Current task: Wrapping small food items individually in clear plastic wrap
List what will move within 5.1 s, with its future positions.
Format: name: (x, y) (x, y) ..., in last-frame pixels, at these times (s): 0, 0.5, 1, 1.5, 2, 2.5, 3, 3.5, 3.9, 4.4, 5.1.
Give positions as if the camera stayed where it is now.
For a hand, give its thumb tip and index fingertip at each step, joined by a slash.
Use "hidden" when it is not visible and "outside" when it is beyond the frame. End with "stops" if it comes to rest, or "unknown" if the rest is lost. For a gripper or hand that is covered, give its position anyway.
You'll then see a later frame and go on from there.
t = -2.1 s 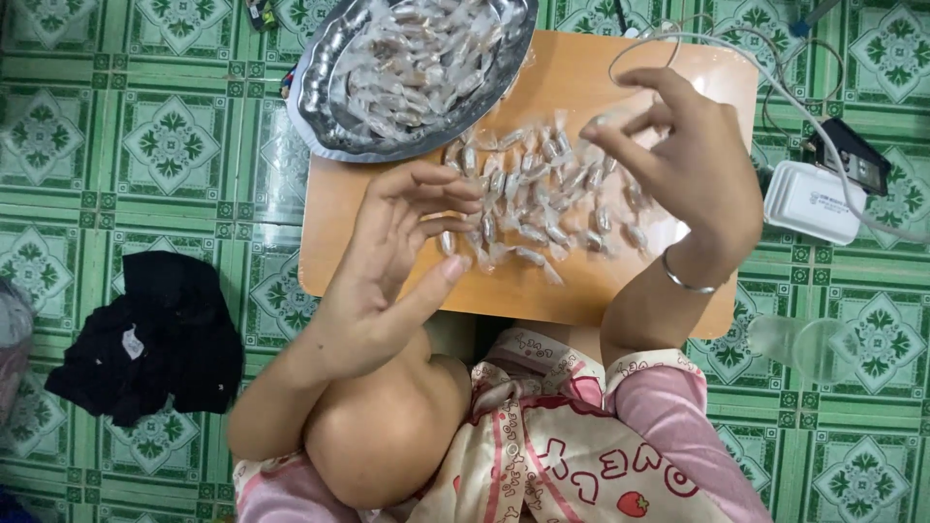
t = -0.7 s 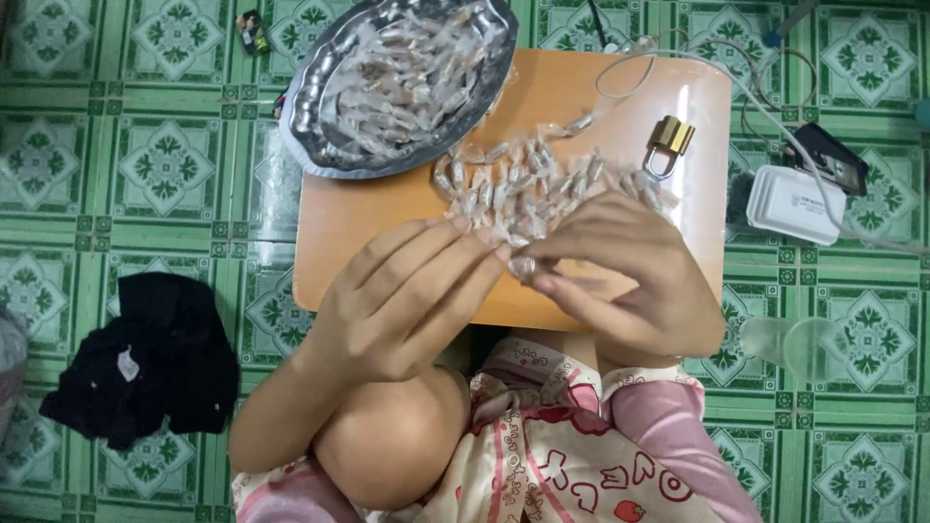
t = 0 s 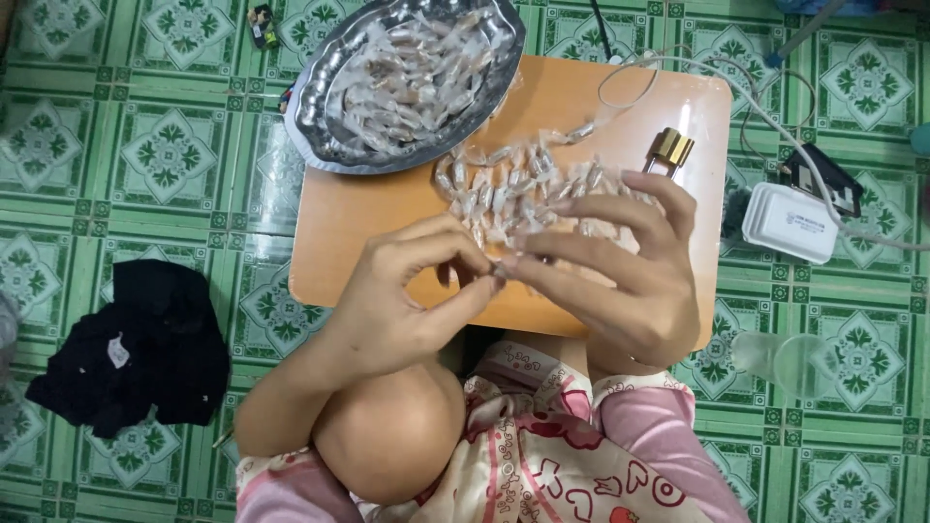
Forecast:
plastic-wrapped brown candy: (498, 269) (556, 225) (567, 255) (561, 296) (574, 262) (559, 244) (561, 275) (680, 195) hidden hidden hidden
left hand: (487, 287)/(488, 285) (497, 305)/(488, 252) (503, 273)/(516, 256) (506, 294)/(517, 281) (516, 270)/(517, 270) (501, 259)/(512, 270) (510, 282)/(512, 269) (457, 261)/(411, 166) (446, 266)/(406, 179) (441, 267)/(406, 188) (426, 263)/(393, 197)
right hand: (515, 277)/(504, 262) (541, 246)/(575, 210) (576, 270)/(600, 228) (580, 305)/(589, 281) (605, 278)/(599, 214) (587, 238)/(600, 215) (609, 264)/(617, 255) (693, 189)/(716, 174) (542, 384)/(534, 381) (534, 345)/(545, 325) (521, 344)/(533, 341)

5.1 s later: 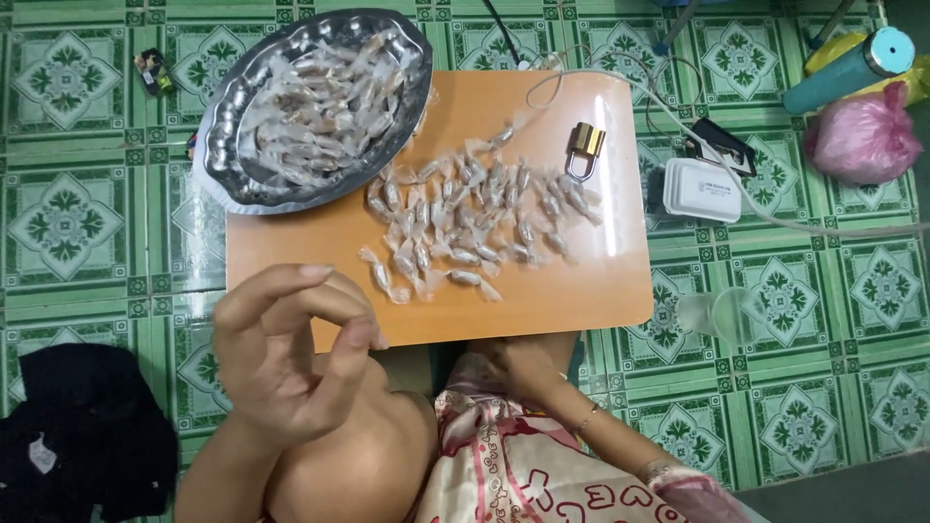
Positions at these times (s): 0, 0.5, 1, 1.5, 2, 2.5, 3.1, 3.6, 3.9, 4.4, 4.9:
plastic-wrapped brown candy: (376, 202) (376, 202) (376, 202) (376, 202) (384, 214) (399, 246) (432, 317) (437, 309) (449, 291) (504, 301) (497, 303)
left hand: (361, 324)/(309, 270) (362, 312)/(316, 258) (368, 314)/(329, 263) (396, 318)/(373, 256) (387, 224)/(391, 209) (372, 210)/(383, 196) (438, 308)/(460, 326) (426, 314)/(460, 316) (421, 279)/(450, 288) (457, 300)/(451, 314) (453, 329)/(449, 313)
right hand: (492, 364)/(503, 358) (523, 353)/(522, 342) (523, 362)/(530, 354) (515, 365)/(530, 348) (521, 412)/(510, 410) (547, 362)/(537, 347) (566, 311)/(495, 273) (485, 338)/(466, 320) (472, 287)/(466, 271) (558, 295)/(560, 259) (554, 284)/(555, 269)

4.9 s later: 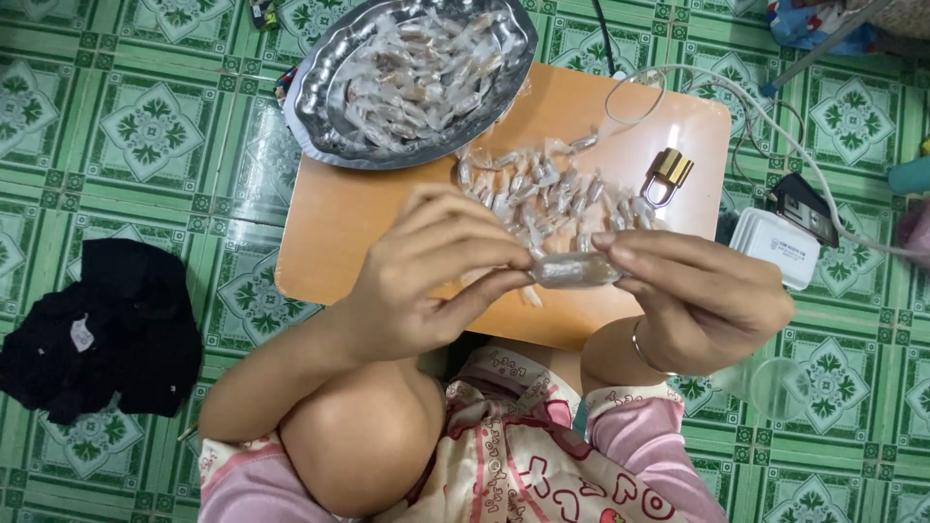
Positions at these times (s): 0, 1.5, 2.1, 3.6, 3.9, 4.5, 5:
plastic-wrapped brown candy: (573, 270) (561, 275) (556, 299) (603, 230) hidden hidden hidden
plastic-wrapped brown candy: (465, 173) (465, 173) (465, 173) (460, 164) (486, 177) (563, 252) (551, 253)
left hand: (522, 283)/(525, 267) (513, 305)/(544, 307) (501, 335)/(516, 334) (454, 189)/(476, 168) (482, 194)/(499, 170) (520, 256)/(526, 269) (509, 244)/(512, 245)
right hand: (622, 273)/(633, 256) (598, 256)/(599, 251) (592, 285)/(593, 275) (621, 213)/(656, 153) (577, 243)/(595, 167) (543, 279)/(569, 236) (551, 260)/(562, 240)

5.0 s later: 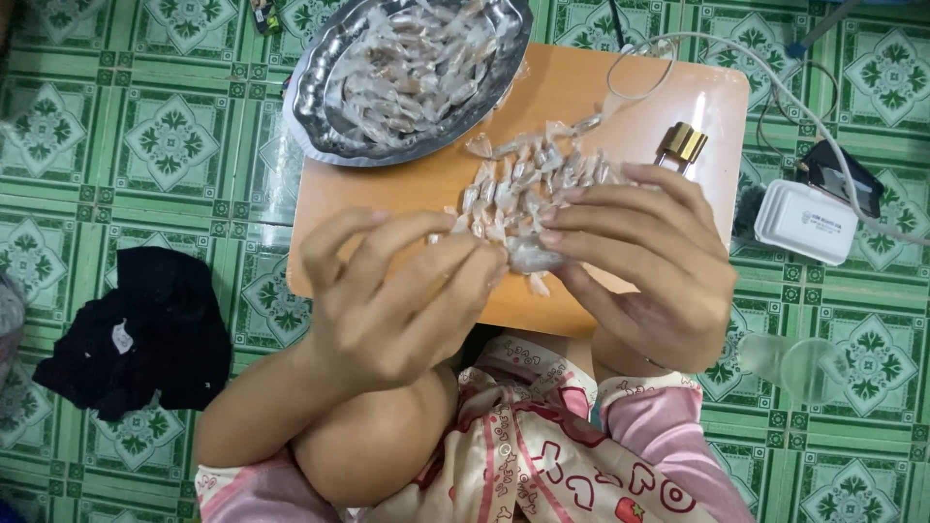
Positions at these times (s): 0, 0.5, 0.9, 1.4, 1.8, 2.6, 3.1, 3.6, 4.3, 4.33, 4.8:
plastic-wrapped brown candy: (532, 256) (512, 245) (524, 276) (515, 268) (529, 238) (552, 250) (561, 298) (570, 272) (561, 263) (561, 262) (557, 317)
left hand: (493, 246)/(493, 248) (479, 256)/(489, 238) (510, 288)/(513, 269) (495, 269)/(495, 262) (483, 265)/(489, 248) (504, 255)/(497, 245) (516, 310)/(520, 302) (516, 291)/(519, 283) (506, 289)/(512, 285) (506, 289)/(513, 283) (507, 307)/(519, 295)
right hand: (545, 257)/(551, 238) (526, 239)/(546, 260) (530, 302)/(519, 233) (512, 262)/(525, 256) (524, 234)/(532, 260) (577, 257)/(583, 215) (616, 284)/(596, 280) (635, 262)/(614, 258) (628, 240)/(603, 223) (628, 240)/(603, 223) (646, 344)/(623, 337)

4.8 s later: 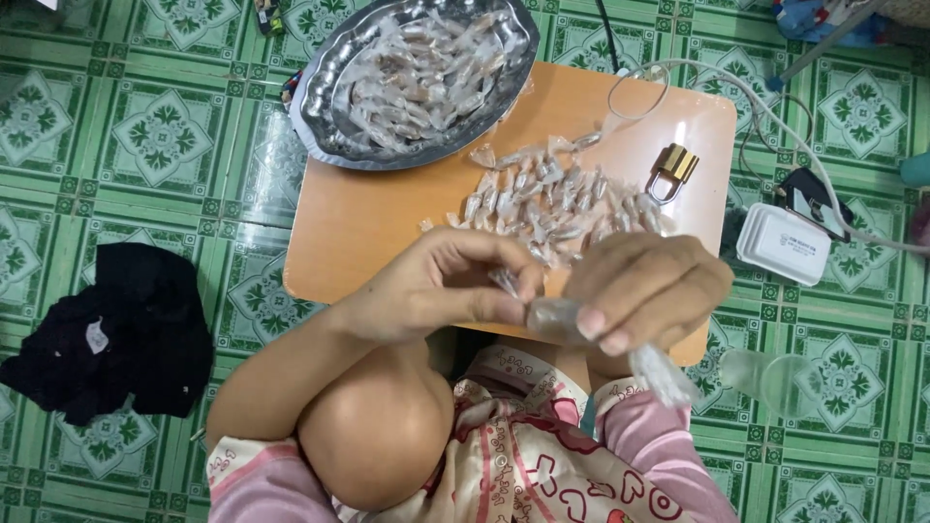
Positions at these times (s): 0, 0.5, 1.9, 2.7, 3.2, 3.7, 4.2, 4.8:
plastic-wrapped brown candy: (562, 318) (546, 258) (544, 270) (524, 291) (526, 308) (535, 279) (534, 279) (549, 288)
left hand: (514, 307)/(525, 296) (491, 261)/(492, 243) (492, 272)/(486, 254) (477, 299)/(470, 279) (475, 303)/(481, 282) (480, 289)/(467, 272) (473, 285)/(454, 294) (492, 309)/(506, 282)
right hand: (643, 346)/(622, 339) (659, 507)/outside (723, 506)/outside (575, 299)/(557, 310) (561, 320)/(554, 315) (567, 296)/(570, 287) (572, 295)/(568, 277) (592, 296)/(580, 288)

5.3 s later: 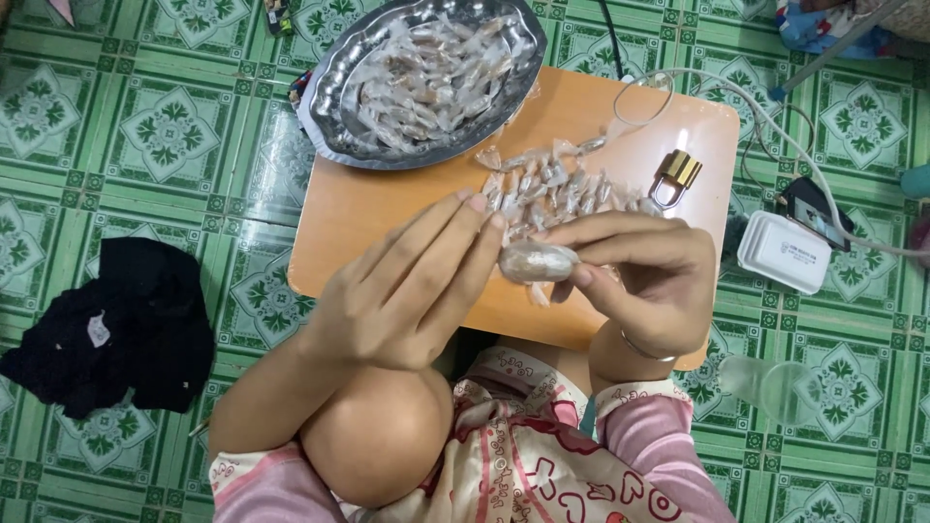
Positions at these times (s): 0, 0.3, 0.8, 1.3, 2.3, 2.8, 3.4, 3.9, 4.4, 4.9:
plastic-wrapped brown candy: (538, 263) (528, 277) (515, 278) (517, 233) hidden hidden hidden hidden hidden hidden
plastic-wrapped brown candy: hidden hidden hidden hidden (435, 256) (509, 254) (522, 263) (527, 247) (505, 242) (502, 239)
left hand: (483, 242)/(492, 219) (484, 267)/(489, 249) (464, 284)/(450, 307) (455, 224)/(443, 259) (421, 236)/(427, 235) (473, 264)/(474, 263) (472, 250)/(485, 262) (474, 234)/(487, 222) (463, 252)/(466, 246) (455, 226)/(469, 244)
right hand: (578, 277)/(569, 270) (556, 290)/(558, 280) (552, 276)/(546, 269) (558, 228)/(561, 227) (600, 226)/(608, 203) (516, 310)/(524, 213) (554, 279)/(529, 283) (558, 277)/(543, 271) (534, 241)/(520, 223) (525, 216)/(525, 223)

